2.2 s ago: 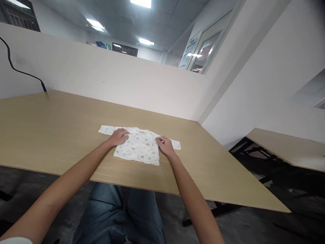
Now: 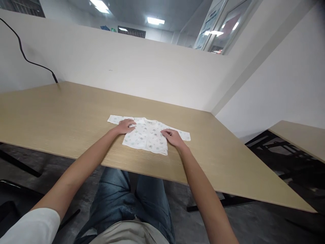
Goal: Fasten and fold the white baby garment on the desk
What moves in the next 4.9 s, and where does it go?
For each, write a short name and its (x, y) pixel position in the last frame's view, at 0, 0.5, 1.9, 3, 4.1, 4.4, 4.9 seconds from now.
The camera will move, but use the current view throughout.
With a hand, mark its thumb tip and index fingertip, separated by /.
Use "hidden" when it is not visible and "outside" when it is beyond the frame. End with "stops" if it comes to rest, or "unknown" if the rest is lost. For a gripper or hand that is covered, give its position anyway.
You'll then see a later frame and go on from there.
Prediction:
left hand: (135, 127)/(136, 125) (135, 128)/(136, 125) (127, 121)/(127, 119) (125, 122)/(124, 119) (145, 134)/(145, 126) (145, 140)/(145, 131) (149, 127)/(149, 128)
right hand: (163, 132)/(161, 133) (162, 132)/(161, 134) (174, 130)/(176, 125) (174, 132)/(177, 130) (153, 134)/(153, 128) (152, 141)/(154, 133) (154, 130)/(150, 129)

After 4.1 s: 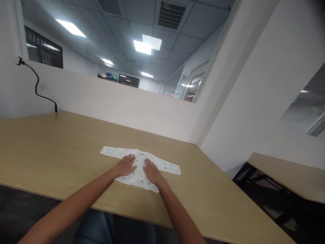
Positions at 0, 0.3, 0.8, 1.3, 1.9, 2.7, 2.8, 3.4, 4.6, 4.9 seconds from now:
white patterned baby shirt: (139, 169) (139, 169) (139, 174) (139, 180) (137, 179) (138, 178) stops
left hand: (137, 166)/(137, 158) (137, 173)/(137, 163) (141, 159)/(141, 160) (140, 165)/(142, 164) stops
right hand: (145, 167)/(144, 160) (143, 175)/(146, 165) (145, 163)/(142, 161) (146, 163)/(144, 163) (143, 164)/(143, 166) stops

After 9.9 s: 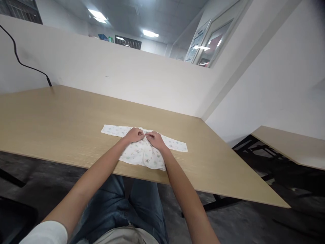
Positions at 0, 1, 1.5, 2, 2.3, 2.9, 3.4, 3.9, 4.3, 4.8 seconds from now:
left hand: (143, 137)/(143, 138) (147, 136)/(142, 137) (147, 135)/(142, 138) (148, 136)/(142, 138) (148, 136)/(143, 138) (144, 136)/(143, 138) (143, 140)/(142, 139) (141, 140)/(142, 140) (143, 144)/(144, 143) (143, 143)/(143, 143)
right hand: (148, 137)/(145, 136) (148, 135)/(147, 138) (148, 135)/(147, 139) (148, 135)/(147, 139) (148, 136)/(146, 138) (147, 136)/(147, 139) (148, 139)/(148, 140) (146, 144)/(149, 146) (148, 143)/(146, 144) (147, 144)/(146, 144)

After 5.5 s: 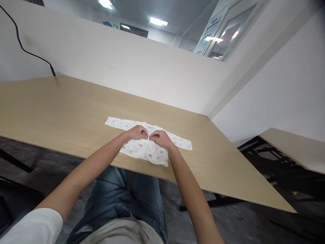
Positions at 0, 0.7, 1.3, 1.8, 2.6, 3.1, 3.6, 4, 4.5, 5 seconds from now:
left hand: (147, 139)/(147, 138) (147, 139)/(148, 138) (145, 138)/(147, 139) (145, 138)/(146, 138) (146, 136)/(146, 138) (145, 137)/(146, 138) (145, 137)/(146, 138) (145, 138)/(145, 139) (146, 136)/(145, 136) (149, 131)/(142, 136)
right hand: (151, 139)/(149, 139) (151, 139)/(150, 139) (151, 139)/(150, 139) (151, 139)/(149, 138) (150, 138)/(150, 139) (150, 139)/(150, 139) (150, 139)/(150, 139) (149, 138)/(149, 139) (150, 134)/(150, 135) (151, 132)/(150, 133)

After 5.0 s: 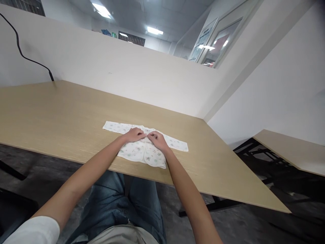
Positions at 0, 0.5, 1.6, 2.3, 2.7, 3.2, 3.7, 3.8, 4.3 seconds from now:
left hand: (147, 135)/(140, 139) (147, 133)/(142, 139) (148, 135)/(140, 139) (147, 136)/(140, 140) (147, 136)/(140, 140) (145, 133)/(143, 136) (144, 145)/(144, 145) stops
right hand: (148, 135)/(148, 137) (149, 132)/(146, 139) (148, 135)/(146, 140) (147, 136)/(145, 141) (147, 136)/(145, 141) (150, 133)/(148, 132) (148, 146)/(147, 146) stops

